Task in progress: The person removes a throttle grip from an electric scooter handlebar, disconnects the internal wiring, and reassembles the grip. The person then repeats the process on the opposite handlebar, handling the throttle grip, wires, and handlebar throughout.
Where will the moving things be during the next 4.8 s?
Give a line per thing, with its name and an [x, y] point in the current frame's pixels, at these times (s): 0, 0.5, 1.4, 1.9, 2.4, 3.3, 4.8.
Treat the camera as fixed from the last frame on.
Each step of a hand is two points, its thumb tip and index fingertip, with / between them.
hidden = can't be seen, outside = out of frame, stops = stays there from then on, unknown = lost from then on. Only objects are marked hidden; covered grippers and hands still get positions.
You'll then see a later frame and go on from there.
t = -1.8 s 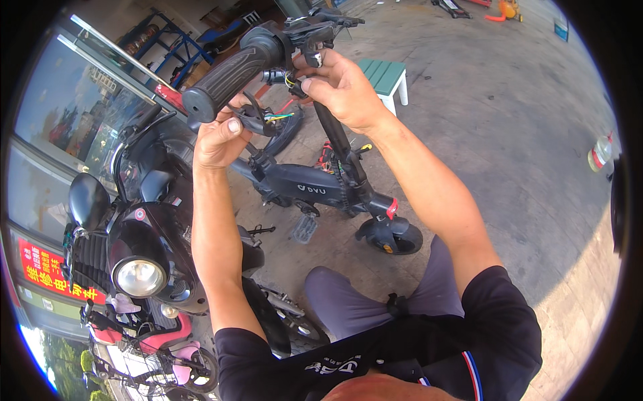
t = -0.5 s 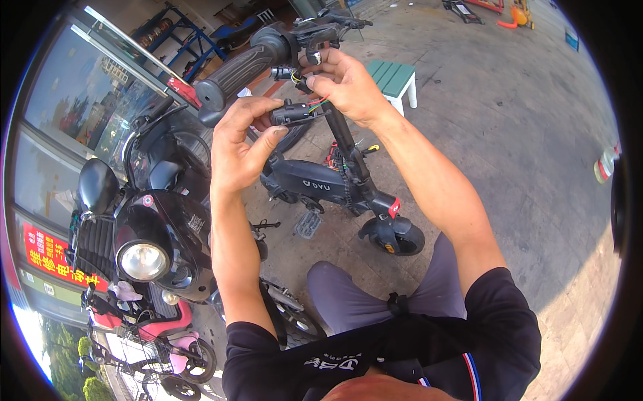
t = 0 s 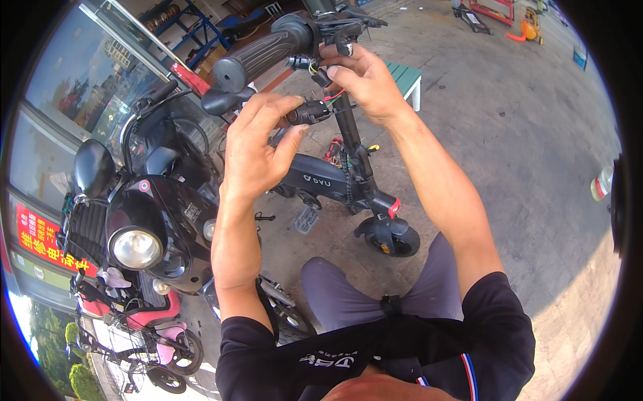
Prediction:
black key switch housing with clamp and coloured wires: [307, 113] [318, 157] [310, 190] [305, 193] [303, 195] [313, 187] [267, 195]
left hand: [301, 129]/[299, 102] [309, 173]/[297, 142] [302, 200]/[285, 177] [301, 204]/[280, 183] [301, 208]/[278, 184] [311, 198]/[294, 174] [271, 191]/[295, 160]
right hand: [329, 68]/[321, 52] [335, 181]/[341, 119] [329, 209]/[330, 173] [321, 214]/[329, 180] [320, 219]/[319, 177] [326, 207]/[322, 166] [283, 206]/[261, 183]

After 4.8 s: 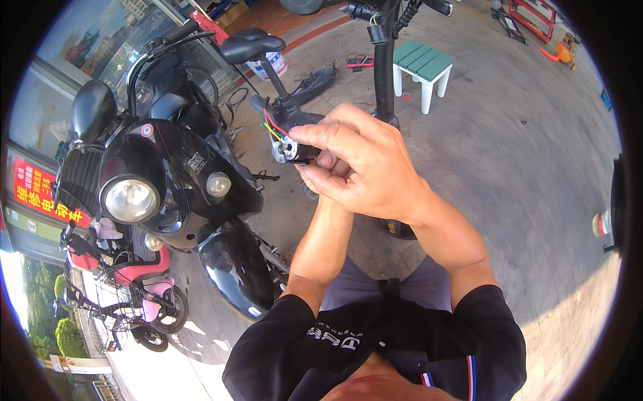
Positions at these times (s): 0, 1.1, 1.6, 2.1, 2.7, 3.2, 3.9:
black key switch housing with clamp and coloured wires: [295, 150] [315, 148] [318, 146] [316, 144] [360, 134] [391, 137] [395, 120]
left hand: [296, 148]/[331, 118] [319, 150]/[348, 123] [320, 153]/[346, 128] [324, 154]/[350, 131] [354, 155]/[341, 122] [385, 157]/[373, 130] [402, 137]/[388, 111]
right hand: [314, 166]/[298, 134] [332, 166]/[321, 137] [333, 167]/[321, 138] [328, 168]/[317, 137] [371, 166]/[370, 118] [395, 158]/[392, 119] [415, 124]/[396, 103]

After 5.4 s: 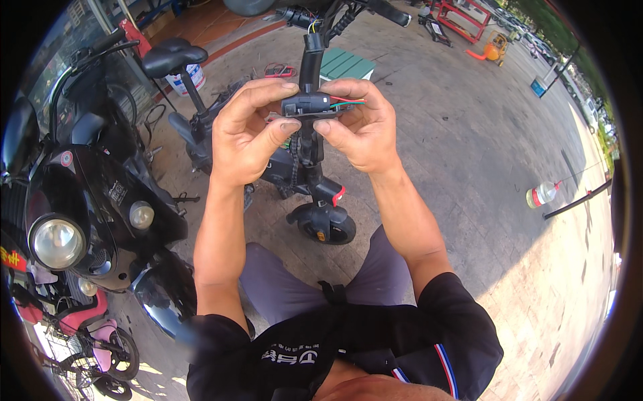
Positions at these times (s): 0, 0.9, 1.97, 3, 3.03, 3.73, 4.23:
black key switch housing with clamp and coloured wires: [307, 105] [314, 130] [307, 125] [304, 135] [304, 135] [285, 32] [281, 30]
left hand: [295, 127]/[288, 90] [299, 150]/[297, 127] [293, 147]/[286, 122] [290, 145]/[287, 135] [289, 146]/[286, 132] [261, 32]/[265, 13] [262, 25]/[264, 9]
right hand: [317, 126]/[326, 88] [324, 151]/[328, 110] [319, 143]/[318, 106] [313, 157]/[312, 120] [313, 155]/[313, 118] [337, 112]/[339, 86] [339, 112]/[338, 89]

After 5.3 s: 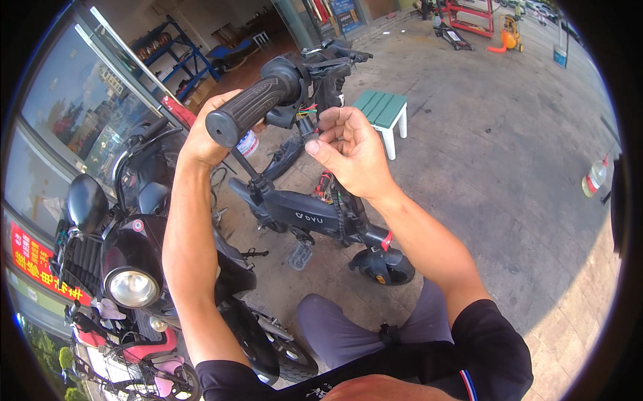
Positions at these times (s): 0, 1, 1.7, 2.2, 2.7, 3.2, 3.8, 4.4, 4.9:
black key switch housing with clamp and coloured wires: [281, 117] [270, 129] [281, 116] [281, 114] [273, 117] [268, 129] [280, 129] [286, 131] [294, 125]
left hand: [259, 116]/[262, 102] [250, 130]/[251, 102] [261, 120]/[262, 95] [262, 117]/[262, 98] [256, 120]/[256, 96] [254, 130]/[257, 106] [266, 134]/[264, 104] [268, 138]/[265, 119] [274, 132]/[270, 114]
right hand: [307, 149]/[322, 118] [293, 131]/[317, 82] [281, 132]/[308, 91] [281, 128]/[306, 92] [280, 136]/[303, 91] [286, 139]/[307, 91] [294, 139]/[313, 90] [298, 146]/[313, 88] [298, 144]/[314, 87]

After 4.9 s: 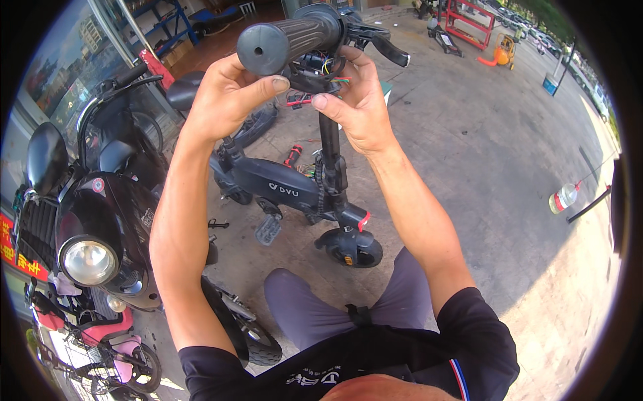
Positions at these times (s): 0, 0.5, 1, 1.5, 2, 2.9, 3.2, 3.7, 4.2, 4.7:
black key switch housing with clamp and coloured wires: [309, 80] [312, 71] [314, 68] [315, 69] [311, 67] [309, 64] [310, 61] [304, 60] [301, 57] [289, 57]
left hand: [286, 84]/[284, 64] [290, 75]/[288, 56] [292, 74]/[290, 54] [294, 73]/[290, 56] [292, 71]/[289, 56] [289, 66]/[286, 51] [288, 63]/[284, 46] [281, 61]/[280, 39] [274, 60]/[277, 39] [262, 58]/[267, 39]
right hand: [313, 101]/[336, 48] [313, 99]/[337, 50] [314, 96]/[337, 50] [314, 93]/[338, 49] [313, 87]/[336, 48] [310, 76]/[334, 46] [311, 74]/[335, 46] [304, 71]/[330, 51] [298, 68]/[328, 49] [292, 70]/[323, 50]

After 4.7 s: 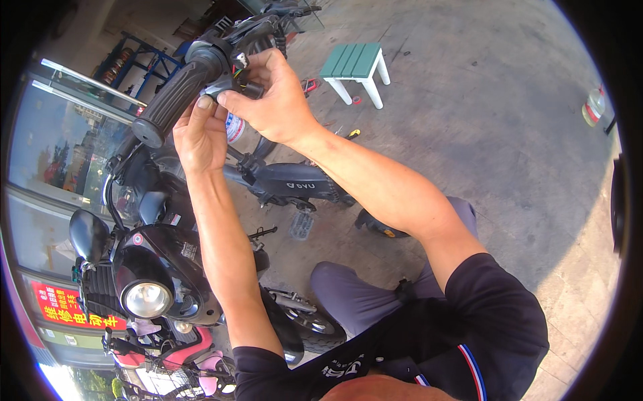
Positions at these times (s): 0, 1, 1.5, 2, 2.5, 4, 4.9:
black key switch housing with clamp and coloured wires: [220, 87] [223, 96] [235, 81] [263, 61] [270, 61] [248, 67] [245, 66]
left hand: [201, 100]/[198, 81] [202, 111]/[199, 89] [235, 94]/[222, 76] [266, 73]/[237, 57] [272, 74]/[237, 56] [251, 76]/[231, 59] [241, 73]/[204, 60]
right hand: [224, 99]/[243, 65] [224, 105]/[241, 75] [249, 85]/[269, 55] [277, 68]/[277, 37] [283, 67]/[289, 36] [255, 71]/[276, 44] [254, 70]/[278, 42]

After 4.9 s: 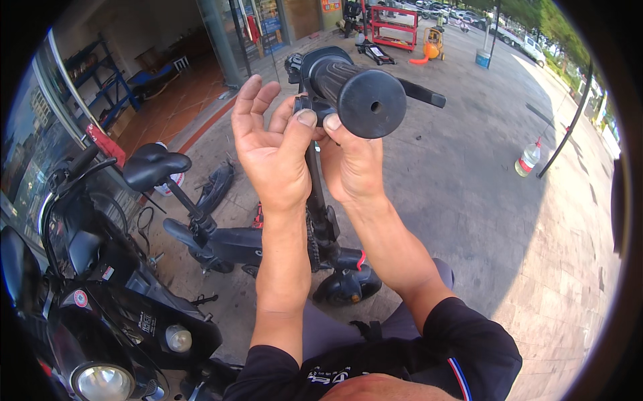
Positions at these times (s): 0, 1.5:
black key switch housing with clamp and coloured wires: [309, 108] [304, 158]
left hand: [308, 116]/[255, 80] [290, 176]/[272, 136]
right hand: [324, 117]/[346, 97] [325, 175]/[345, 118]

